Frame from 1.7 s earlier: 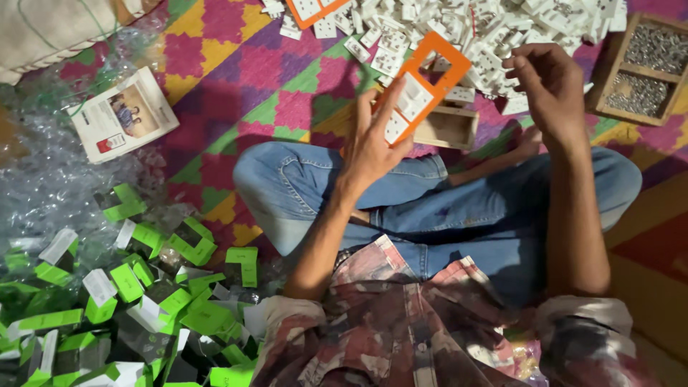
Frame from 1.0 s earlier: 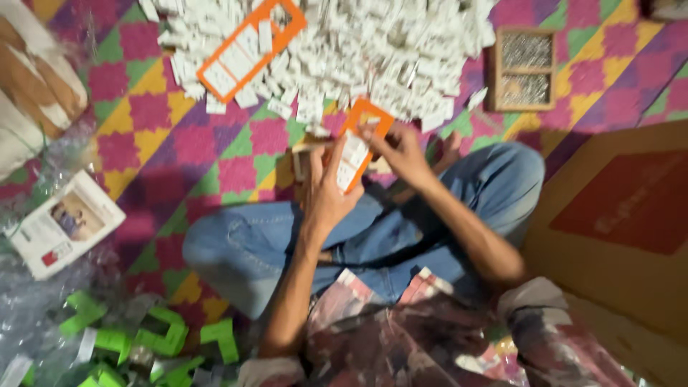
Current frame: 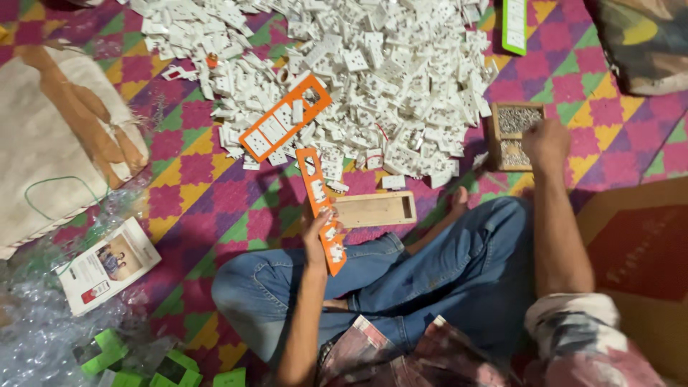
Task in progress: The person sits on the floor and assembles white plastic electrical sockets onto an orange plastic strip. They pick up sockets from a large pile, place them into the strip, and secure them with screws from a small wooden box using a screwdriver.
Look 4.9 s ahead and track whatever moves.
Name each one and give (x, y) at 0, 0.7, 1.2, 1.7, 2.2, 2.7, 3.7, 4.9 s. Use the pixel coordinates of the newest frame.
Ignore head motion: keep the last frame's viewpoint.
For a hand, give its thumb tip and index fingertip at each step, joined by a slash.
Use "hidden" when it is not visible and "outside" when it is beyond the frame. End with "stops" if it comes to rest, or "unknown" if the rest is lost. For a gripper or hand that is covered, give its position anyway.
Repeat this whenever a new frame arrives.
orange plastic strip with white sockets: (321, 211) (322, 213) (319, 210) (320, 212) (320, 210) (318, 210) (325, 211) (351, 214)
left hand: (325, 211)/(324, 193) (311, 212)/(325, 196) (310, 208)/(325, 195) (312, 211)/(326, 196) (313, 209)/(326, 193) (311, 209)/(323, 193) (317, 209)/(329, 192) (351, 213)/(351, 190)
right hand: (528, 127)/(532, 129) (498, 154)/(502, 152) (495, 155)/(500, 150) (498, 155)/(505, 149) (495, 156)/(506, 151) (491, 157)/(503, 146) (499, 135)/(516, 135) (367, 195)/(364, 192)

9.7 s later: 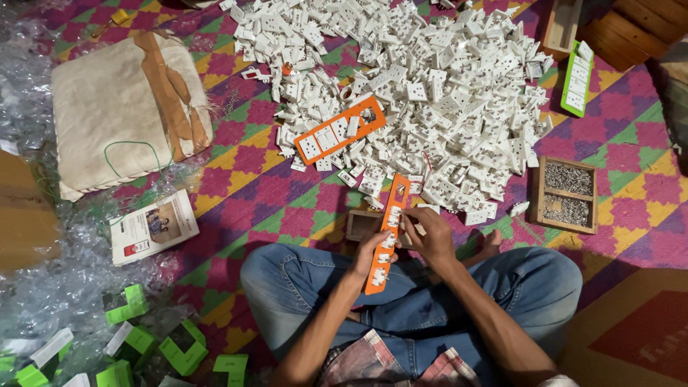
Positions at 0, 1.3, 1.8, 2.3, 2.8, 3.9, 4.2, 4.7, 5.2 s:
orange plastic strip with white sockets: (387, 233) (387, 239) (386, 240) (386, 238) (388, 239) (400, 243) (400, 242) (379, 235) (375, 234)
left hand: (386, 233)/(392, 214) (396, 242)/(393, 217) (395, 240)/(392, 216) (395, 238)/(392, 218) (391, 237)/(392, 215) (407, 249)/(398, 220) (403, 248)/(402, 221) (369, 229)/(388, 228) (361, 224)/(386, 221)
right hand: (406, 219)/(407, 211) (408, 222)/(407, 218) (404, 222)/(405, 212) (404, 220)/(405, 212) (406, 220)/(406, 215) (418, 218)/(408, 220) (425, 211)/(425, 215) (397, 222)/(393, 207) (397, 223)/(395, 208)

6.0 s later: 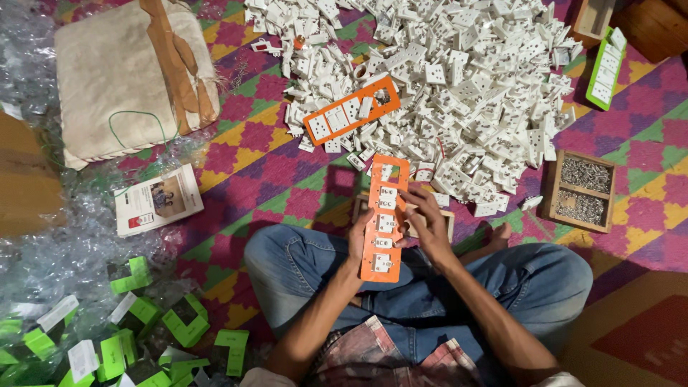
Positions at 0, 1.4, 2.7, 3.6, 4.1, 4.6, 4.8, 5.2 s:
orange plastic strip with white sockets: (385, 219) (394, 223) (398, 229) (401, 233) (397, 227) stops
left hand: (370, 208)/(397, 206) (390, 219)/(406, 216) (407, 231)/(400, 203) (411, 235)/(395, 207) (399, 227)/(399, 205) (407, 232)/(401, 207) (403, 229)/(398, 206) (400, 228)/(400, 206)
right hand: (411, 210)/(404, 199) (414, 207)/(416, 198) (420, 213)/(423, 204) (422, 207)/(418, 211) (412, 210)/(416, 200) (418, 209)/(413, 209) (415, 210)/(416, 205) (411, 214)/(415, 203)

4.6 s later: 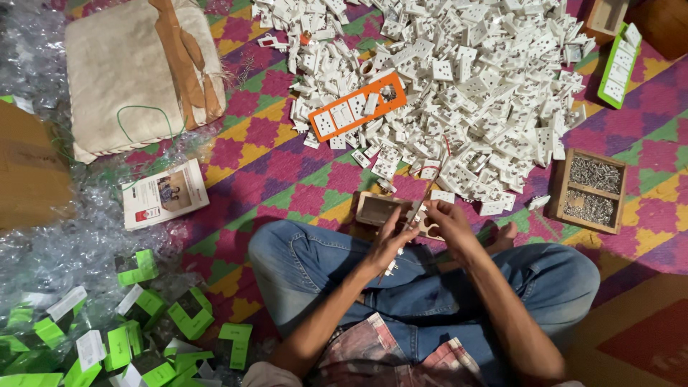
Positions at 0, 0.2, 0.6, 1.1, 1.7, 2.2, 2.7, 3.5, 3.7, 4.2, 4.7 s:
left hand: (414, 229)/(409, 205) (410, 227)/(406, 203) (407, 226)/(407, 204) (414, 230)/(404, 203) (411, 230)/(402, 206) (405, 225)/(406, 206) (413, 231)/(401, 205) (408, 226)/(407, 204) (411, 231)/(411, 210) (419, 247)/(406, 205) (403, 243)/(392, 200)
right hand: (426, 207)/(420, 207) (423, 208)/(424, 203) (419, 211)/(422, 201) (426, 207)/(425, 208) (422, 211)/(423, 206) (419, 214)/(422, 204) (425, 208)/(420, 209) (420, 213)/(424, 204) (423, 211)/(421, 212) (470, 200)/(439, 206) (447, 207)/(436, 212)

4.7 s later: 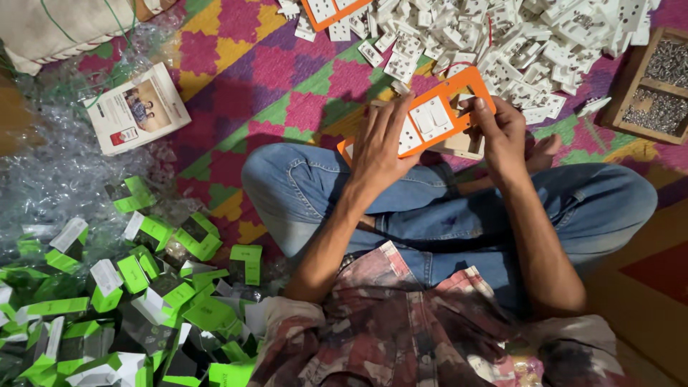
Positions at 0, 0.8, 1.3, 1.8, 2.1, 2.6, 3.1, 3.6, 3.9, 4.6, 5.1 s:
left hand: (419, 148)/(408, 94) (412, 151)/(409, 99) (412, 149)/(414, 99) (416, 146)/(434, 109) (420, 148)/(436, 107) (423, 146)/(434, 106) (423, 146)/(434, 107) (426, 148)/(435, 107) (426, 148)/(436, 108) (425, 153)/(403, 95) (403, 136)/(383, 99)
right hand: (481, 101)/(465, 107) (444, 123)/(460, 105) (444, 121)/(461, 103) (444, 118)/(459, 103) (445, 118)/(460, 98) (443, 120)/(461, 91) (441, 120)/(461, 90) (441, 121)/(460, 90) (441, 122)/(461, 92) (446, 122)/(459, 95) (476, 107)/(462, 108)

